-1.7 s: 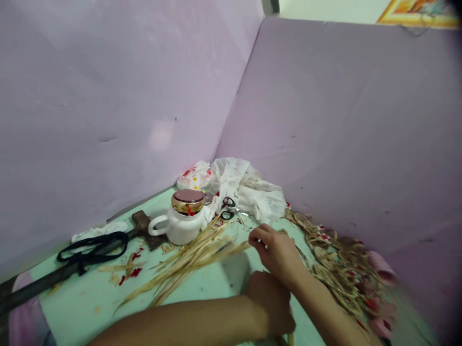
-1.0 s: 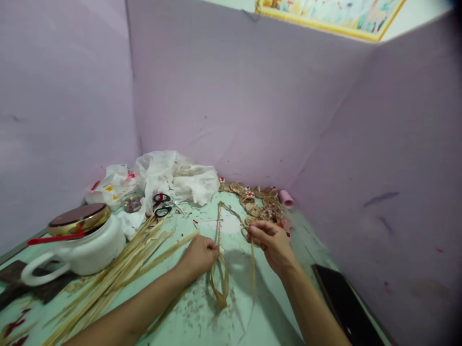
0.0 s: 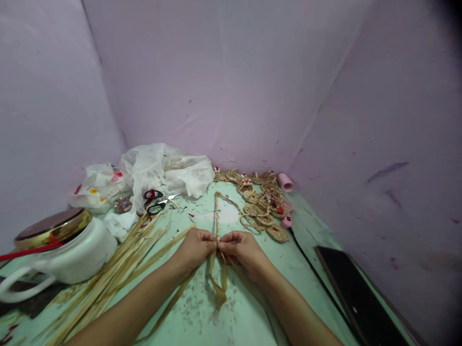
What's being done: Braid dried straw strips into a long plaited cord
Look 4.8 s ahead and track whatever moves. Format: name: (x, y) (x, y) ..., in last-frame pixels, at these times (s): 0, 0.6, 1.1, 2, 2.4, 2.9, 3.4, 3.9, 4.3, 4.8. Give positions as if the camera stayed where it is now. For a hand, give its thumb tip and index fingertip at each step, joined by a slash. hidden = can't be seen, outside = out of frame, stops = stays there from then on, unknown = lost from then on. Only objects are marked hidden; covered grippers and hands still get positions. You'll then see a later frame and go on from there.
dried straw strip: (246, 291) hidden hidden (245, 280) (238, 287) (230, 282) (232, 282) (234, 287) stops
left hand: (218, 247)/(216, 252) (216, 248)/(214, 254) (215, 255)/(211, 266) (218, 246)/(213, 250) (215, 246)/(214, 249) (214, 246)/(211, 249) (213, 248)/(213, 252) (212, 250)/(210, 255) stops
right hand: (216, 245)/(222, 243) (215, 244)/(218, 248) (216, 244)/(220, 250) (218, 243)/(221, 247) (220, 246)/(219, 242) (216, 237)/(222, 244) (222, 247)/(227, 249) (223, 255)/(223, 254) (220, 246)/(224, 256) (222, 250)/(221, 254)

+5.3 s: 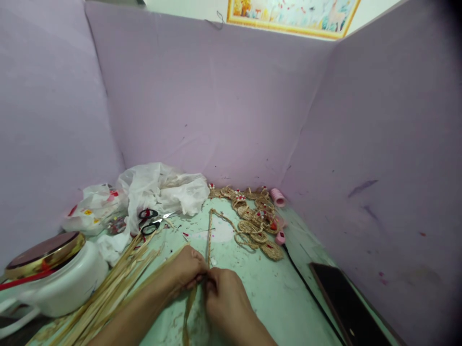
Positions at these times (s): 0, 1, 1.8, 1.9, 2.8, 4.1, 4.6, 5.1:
left hand: (210, 270)/(204, 277) (202, 270)/(201, 272) (197, 270)/(196, 276) (194, 270)/(194, 276) (210, 279)/(215, 265) (206, 272)/(203, 276) (205, 270)/(199, 274) (203, 276)/(199, 280)
right hand: (211, 288)/(201, 288) (211, 269)/(216, 272) (208, 269)/(209, 273) (207, 268)/(209, 274) (207, 262)/(211, 270) (214, 277)/(213, 286) (217, 255)/(217, 259) (206, 268)/(210, 272)

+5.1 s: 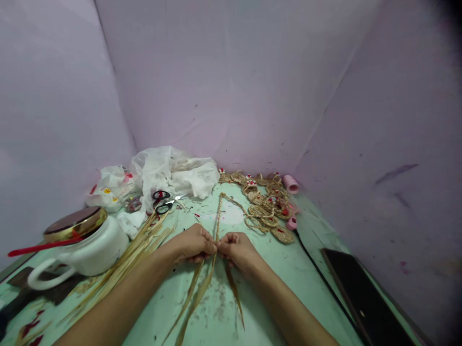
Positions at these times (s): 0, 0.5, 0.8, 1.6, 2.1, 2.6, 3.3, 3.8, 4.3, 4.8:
left hand: (215, 252)/(211, 256) (214, 261)/(212, 269) (218, 257)/(213, 266) (215, 253)/(213, 254) (214, 252)/(211, 253) (211, 255)/(211, 256) (218, 273)/(220, 273) (217, 255)/(218, 260) (219, 256)/(213, 260) (215, 255)/(212, 258)
right hand: (217, 246)/(221, 249) (219, 250)/(220, 251) (219, 249)/(222, 249) (225, 255)/(227, 261) (219, 260)/(222, 265) (215, 251)/(220, 256) (219, 254)/(220, 253) (219, 256)/(219, 253) (223, 263)/(221, 268) (221, 249)/(221, 253)

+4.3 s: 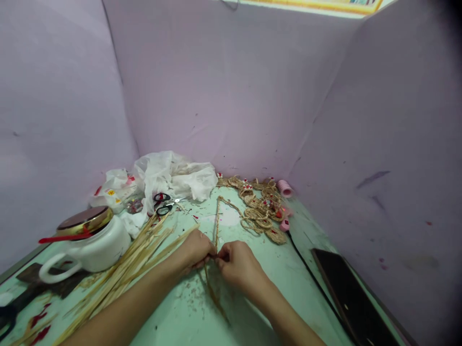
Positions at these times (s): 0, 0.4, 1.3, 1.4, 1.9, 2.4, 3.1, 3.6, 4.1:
dried straw strip: (160, 257) (160, 257) (160, 257) (160, 257) (160, 257) (160, 257) (160, 257) (160, 257) (192, 231)
left hand: (216, 253)/(210, 257) (212, 252)/(209, 254) (218, 271)/(218, 274) (220, 266)/(217, 272) (211, 257)/(209, 261) (215, 257)/(210, 260) (209, 260)/(206, 264) (175, 228)/(174, 230) (190, 232)/(189, 234)
right hand: (220, 259)/(218, 265) (218, 246)/(218, 251) (215, 255)/(216, 255) (214, 254)/(217, 255) (216, 258)/(216, 258) (214, 268)/(213, 275) (213, 257)/(217, 261) stops

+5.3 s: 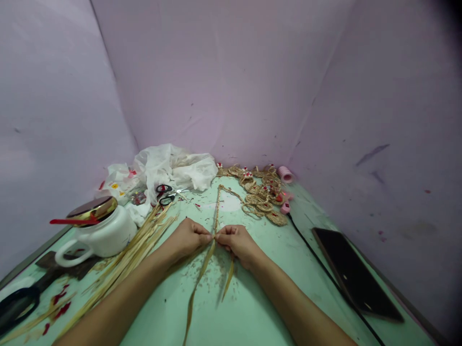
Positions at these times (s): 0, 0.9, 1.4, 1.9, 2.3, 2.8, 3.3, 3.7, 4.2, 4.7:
dried straw strip: (210, 237) (206, 295) (211, 297) (230, 292) (256, 300) (253, 310) (245, 295) (252, 314) hidden hidden
left hand: (213, 239)/(207, 248) (214, 242)/(212, 246) (215, 241)/(209, 246) (217, 244)/(216, 246) (219, 240)/(214, 245) (216, 244)/(211, 243) (217, 240)/(212, 243) (213, 245)/(210, 251) (215, 237)/(212, 246) (214, 247)/(209, 247)
right hand: (217, 239)/(219, 241) (217, 239)/(218, 241) (218, 240)/(219, 239) (218, 239)/(219, 241) (218, 241)/(219, 243) (221, 250)/(220, 256) (221, 231)/(220, 237) (218, 241)/(219, 248) (215, 239)/(219, 244) (219, 245)/(218, 249)

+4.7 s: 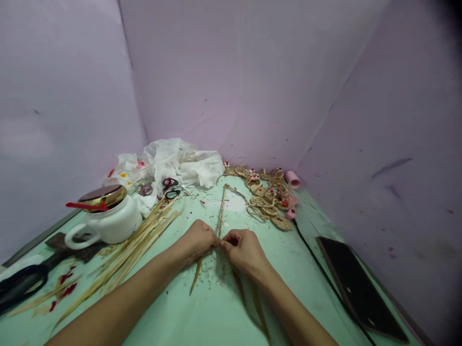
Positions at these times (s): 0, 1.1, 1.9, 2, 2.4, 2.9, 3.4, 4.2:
black smartphone: (356, 284) (348, 300) (371, 316) (371, 316) (371, 316) hidden hidden hidden
left hand: (218, 245)/(214, 244) (220, 245)/(210, 245) (214, 243)/(212, 244) (214, 244)/(212, 244) (210, 247)/(212, 251) (223, 253)/(222, 258) (216, 248)/(214, 249) (218, 247)/(218, 248)
right hand: (223, 243)/(222, 247) (308, 226)/(310, 227) (216, 238)/(215, 243) (216, 238)/(216, 244) (218, 242)/(221, 243) (217, 242)/(221, 243) (220, 248)/(221, 248) (219, 243)/(220, 249)

